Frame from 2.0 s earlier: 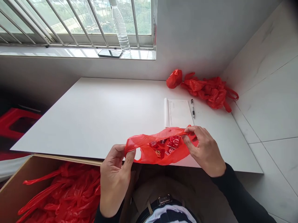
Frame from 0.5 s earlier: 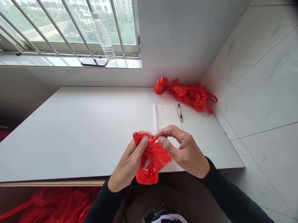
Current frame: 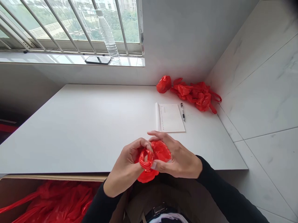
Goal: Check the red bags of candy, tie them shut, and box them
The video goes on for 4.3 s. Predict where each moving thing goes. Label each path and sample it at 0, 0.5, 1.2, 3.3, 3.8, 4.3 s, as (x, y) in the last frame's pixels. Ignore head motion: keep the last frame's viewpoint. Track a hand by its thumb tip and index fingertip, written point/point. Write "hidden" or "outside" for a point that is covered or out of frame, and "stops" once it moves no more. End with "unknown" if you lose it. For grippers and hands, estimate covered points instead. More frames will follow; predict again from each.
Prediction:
red plastic bag of candy: (164, 84) (164, 84) (164, 84) (164, 84) (160, 83) (154, 116)
left hand: (154, 159)/(151, 155) (145, 158)/(155, 155) (143, 179)/(140, 153) unknown
right hand: (153, 163)/(150, 137) (153, 145)/(153, 150) (168, 146)/(170, 144) (162, 136)/(159, 137) (152, 77)/(154, 75) (159, 98)/(158, 96)

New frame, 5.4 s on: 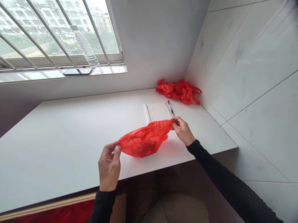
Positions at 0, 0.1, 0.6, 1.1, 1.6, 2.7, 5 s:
red plastic bag of candy: (144, 140) (144, 141) (149, 140) (147, 147) (151, 154) (137, 155) (139, 161)
left hand: (121, 146)/(119, 143) (127, 148)/(119, 137) (122, 142)/(117, 139) (124, 147)/(121, 147) (131, 164)/(132, 158) (109, 159)/(114, 155) unknown
right hand: (172, 122)/(170, 121) (170, 126)/(168, 120) (177, 126)/(175, 123) (159, 148)/(156, 149) (155, 161)/(152, 159) (148, 146)/(148, 148) (157, 155)/(155, 153)

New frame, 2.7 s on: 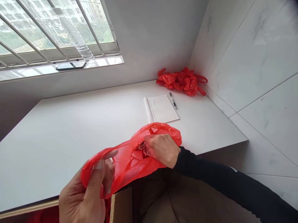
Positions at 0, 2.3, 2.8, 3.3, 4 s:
red plastic bag of candy: (136, 156) (141, 160) (140, 156) (140, 150) (146, 162)
right hand: (149, 143)/(149, 145) (159, 152)/(157, 150) (163, 151)/(160, 142) (173, 149)/(171, 148) (140, 135)/(129, 120)

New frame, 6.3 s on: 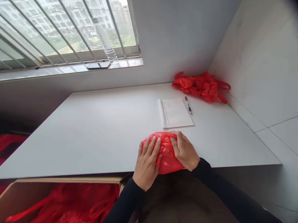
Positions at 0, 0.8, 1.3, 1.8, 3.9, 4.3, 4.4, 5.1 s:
red plastic bag of candy: (165, 152) outside outside outside hidden hidden hidden hidden
red plastic bag of candy: (185, 83) (185, 83) (185, 83) (185, 83) (182, 81) (178, 85) (173, 96) (170, 131)
left hand: (160, 155)/(164, 140) outside outside (100, 191)/(96, 191) unknown
right hand: (173, 140)/(172, 137) (180, 143)/(180, 136) (180, 145)/(179, 139) (178, 145)/(177, 139) (180, 86)/(182, 82) (181, 89)/(180, 82) (180, 106)/(177, 96) (176, 138)/(174, 132)

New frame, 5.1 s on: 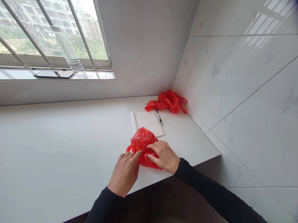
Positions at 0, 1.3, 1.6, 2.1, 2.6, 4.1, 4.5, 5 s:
red plastic bag of candy: (144, 146) (140, 162) (134, 166) (130, 168) (135, 165) (122, 185) (118, 186) (113, 193)
left hand: (134, 159)/(143, 152) (130, 173)/(132, 169) (122, 174)/(124, 167) (115, 175)/(112, 165) (108, 182)/(106, 169) (102, 181)/(91, 182) (89, 180)/(73, 189) unknown
right hand: (149, 154)/(147, 147) (153, 164)/(151, 162) (152, 167)/(149, 157) (154, 163)/(154, 154) (160, 157)/(162, 151) (139, 184)/(139, 175) (140, 187)/(146, 168) (147, 183)/(150, 183)

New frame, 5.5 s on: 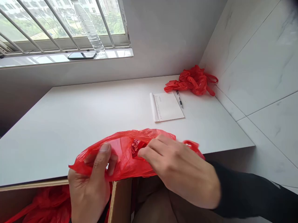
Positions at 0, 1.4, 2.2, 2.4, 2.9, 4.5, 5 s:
red plastic bag of candy: (133, 155) (143, 153) (145, 154) (146, 154) (147, 151) (146, 155) (142, 154)
right hand: (160, 154)/(150, 156) (151, 163)/(148, 162) (167, 150)/(160, 146) (170, 149)/(165, 148) (168, 138)/(166, 140) unknown

